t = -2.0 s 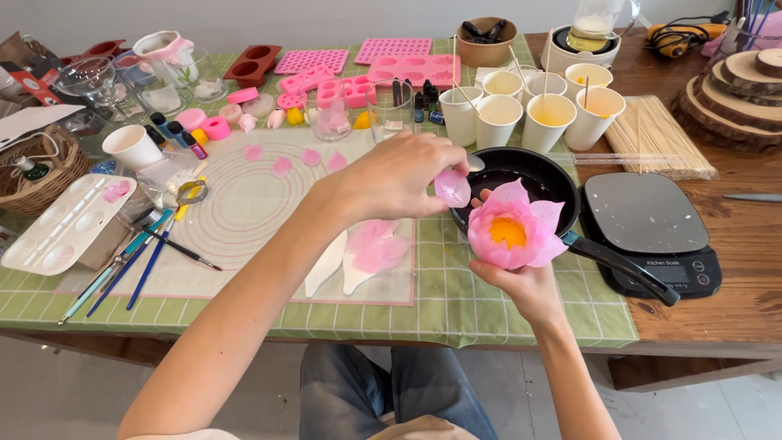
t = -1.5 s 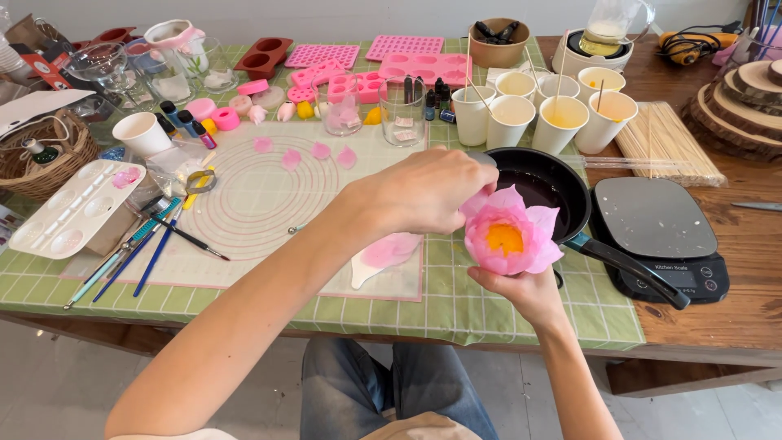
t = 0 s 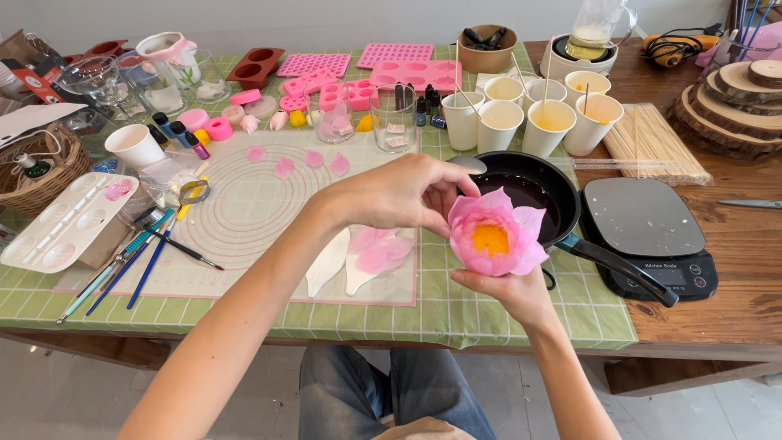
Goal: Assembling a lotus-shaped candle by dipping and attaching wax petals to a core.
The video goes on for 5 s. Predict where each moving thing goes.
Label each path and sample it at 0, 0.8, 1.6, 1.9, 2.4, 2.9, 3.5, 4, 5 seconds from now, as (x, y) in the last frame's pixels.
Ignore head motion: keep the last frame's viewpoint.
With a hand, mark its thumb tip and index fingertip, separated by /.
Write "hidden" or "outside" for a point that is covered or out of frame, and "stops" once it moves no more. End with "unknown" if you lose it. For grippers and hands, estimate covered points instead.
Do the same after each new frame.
left hand: (446, 236)/(475, 201) (446, 249)/(456, 213) (445, 244)/(459, 215) (448, 244)/(462, 220) (434, 247)/(450, 226) (433, 252)/(450, 232) (429, 244)/(444, 218) (421, 224)/(432, 205) (423, 193)/(464, 204)
right hand: (457, 276)/(471, 227) (452, 259)/(465, 222) (453, 268)/(466, 218) (454, 268)/(468, 213) (451, 271)/(464, 228) (445, 272)/(458, 233) (445, 268)/(458, 223) (445, 262)/(457, 228) (450, 249)/(468, 212)

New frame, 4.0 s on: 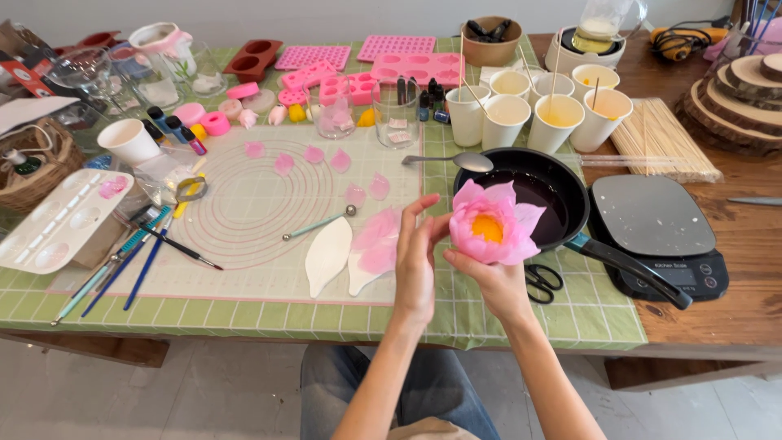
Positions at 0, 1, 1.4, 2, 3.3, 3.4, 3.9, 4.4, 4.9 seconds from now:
pink wax lotus flower with yellow core: (492, 225) (501, 218) (506, 222) (493, 222) (504, 222) (504, 223) (492, 215) (506, 257) (530, 264)
left hand: (426, 219)/(437, 199) (428, 187)/(470, 198) (441, 192)/(472, 204) (429, 200)/(453, 209) (417, 212)/(458, 209) (432, 221)/(464, 213) (472, 263)/(465, 204) (472, 292)/(474, 217) (516, 327)/(494, 239)
right hand: (450, 258)/(463, 223) (455, 244)/(473, 207) (460, 246)/(478, 208) (450, 247)/(467, 211) (457, 255)/(470, 218) (458, 254)/(470, 214) (466, 264)/(473, 218) (467, 299)/(478, 240) (516, 322)/(482, 245)

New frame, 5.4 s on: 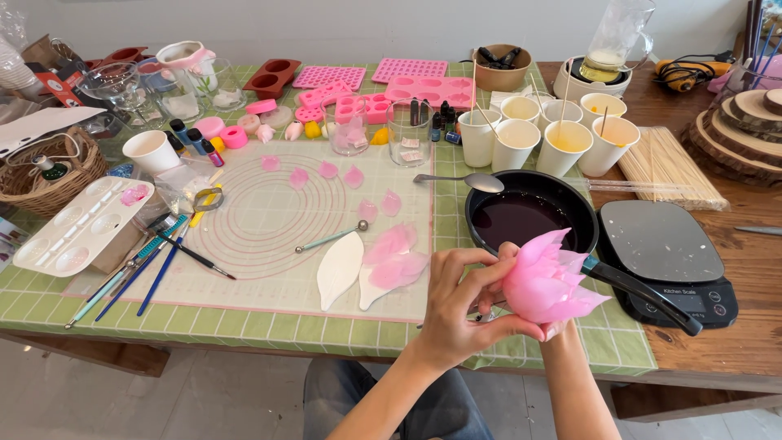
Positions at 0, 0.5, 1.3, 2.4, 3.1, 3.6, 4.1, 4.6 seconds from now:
pink wax lotus flower with yellow core: (547, 281) (500, 240) (489, 212) (483, 224) (477, 229) (473, 229) (471, 230) (469, 223)
small pink wax petal: (270, 163) (270, 163) (270, 163) (270, 163) (283, 167) (284, 170) stops
left hand: (539, 339)/(509, 262) (434, 258)/(448, 214) (393, 201)/(402, 199) (266, 160)/(261, 144) (271, 166)/(272, 156) (273, 169)/(271, 160) (279, 169)/(273, 161) (281, 170)/(278, 166)
right hand: (550, 338)/(502, 262) (464, 280)/(468, 228) (467, 243)/(460, 215) (495, 242)/(452, 231) (491, 250)/(446, 237) (486, 249)/(443, 237) (483, 250)/(440, 237) (480, 243)/(441, 232)

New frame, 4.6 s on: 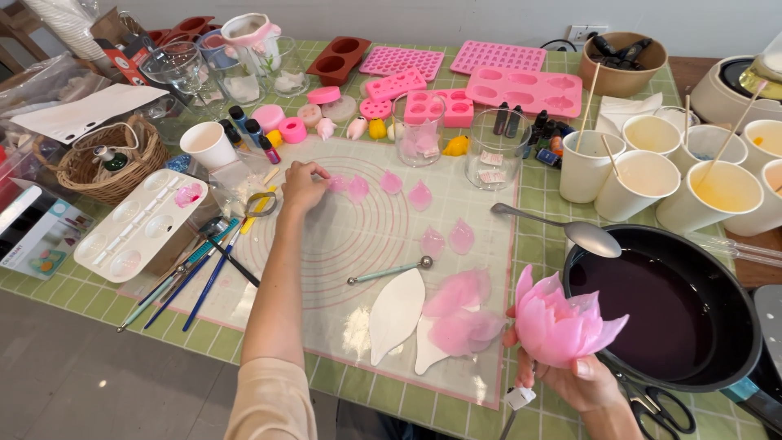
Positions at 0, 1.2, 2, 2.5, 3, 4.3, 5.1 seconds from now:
pink wax lotus flower with yellow core: (563, 321) (548, 320) (552, 326) (551, 328) (547, 333) outside outside
small pink wax petal: (338, 183) (330, 180) (333, 183) (333, 187) (331, 187) (590, 287) (588, 301)
left hand: (329, 184)/(326, 179) (298, 216)/(295, 198) (338, 193)/(331, 173) (339, 200)/(335, 177) (339, 194)/(321, 183) (570, 299)/(581, 279) (572, 306)/(585, 285)
right hand: (583, 366)/(518, 315) (564, 365)/(503, 311) (569, 370)/(509, 316) (567, 373)/(507, 317) (565, 380)/(503, 322) outside/(768, 397) outside/(756, 397)

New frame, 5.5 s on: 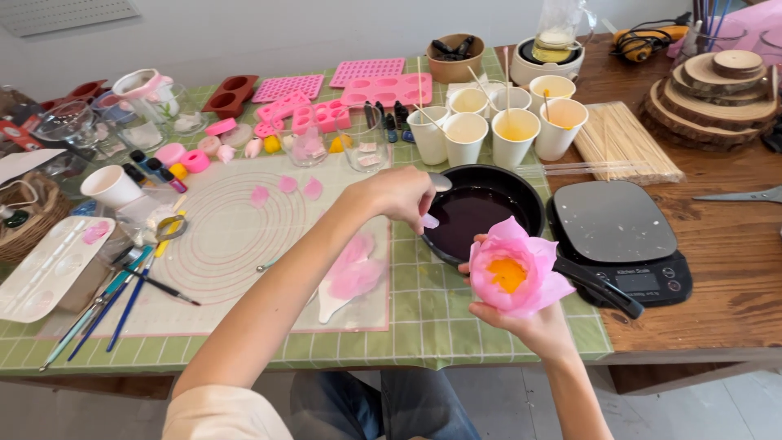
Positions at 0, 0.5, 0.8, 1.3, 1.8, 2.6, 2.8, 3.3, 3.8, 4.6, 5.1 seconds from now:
pink wax lotus flower with yellow core: (514, 270) (475, 279) (459, 280) (448, 282) (442, 273) (435, 254) (431, 255) (421, 260) (417, 261) (444, 243) (444, 243)
small pink wax petal: (429, 221) (397, 239) (394, 248) (388, 262) (389, 252) (393, 232) (387, 235) (375, 240) (372, 242) hidden hidden
left hand: (412, 236)/(412, 217) (381, 260)/(392, 225) (362, 275)/(385, 247) (373, 274)/(389, 259) (373, 283)/(404, 228) (377, 257)/(384, 239) (371, 258)/(379, 241) (365, 263)/(369, 246) (363, 267)/(366, 250) (366, 266)/(365, 229) (372, 271)/(368, 233)
right hand: (471, 310)/(481, 241) (434, 315)/(441, 234) (429, 321)/(436, 260) (421, 327)/(428, 274) (409, 312)/(419, 257) (398, 295)/(412, 245) (397, 299)/(410, 247) (386, 307)/(395, 255) (384, 304)/(390, 256) (411, 287)/(412, 233) (411, 289)/(415, 228)

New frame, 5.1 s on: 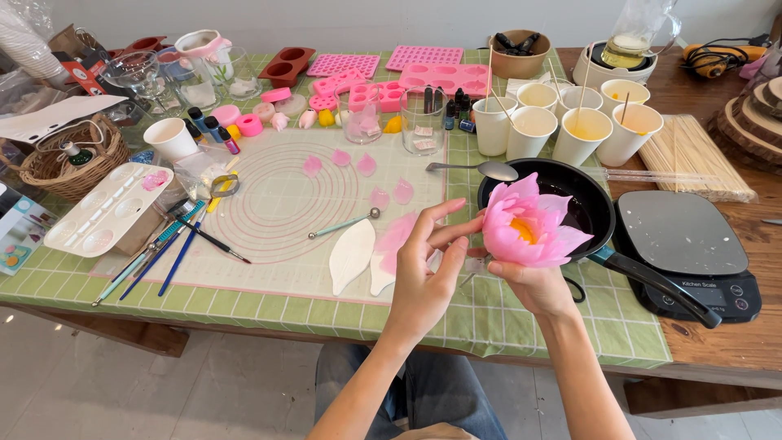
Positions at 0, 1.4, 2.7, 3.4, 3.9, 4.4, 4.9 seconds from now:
pink wax lotus flower with yellow core: (529, 226) (493, 238) (499, 231) (507, 235) (498, 239) (498, 237) (542, 220)
left hand: (466, 242)/(465, 204) (437, 243)/(430, 210) (439, 242)/(433, 220) (443, 243)/(435, 224) (446, 198)/(431, 182) (478, 193)/(460, 170) (469, 213)/(462, 186)
right hand: (490, 267)/(496, 209) (452, 267)/(469, 232) (455, 258)/(468, 226) (459, 260)/(472, 224) (456, 268)/(473, 232) (455, 265)/(475, 227) (504, 256)/(499, 209)

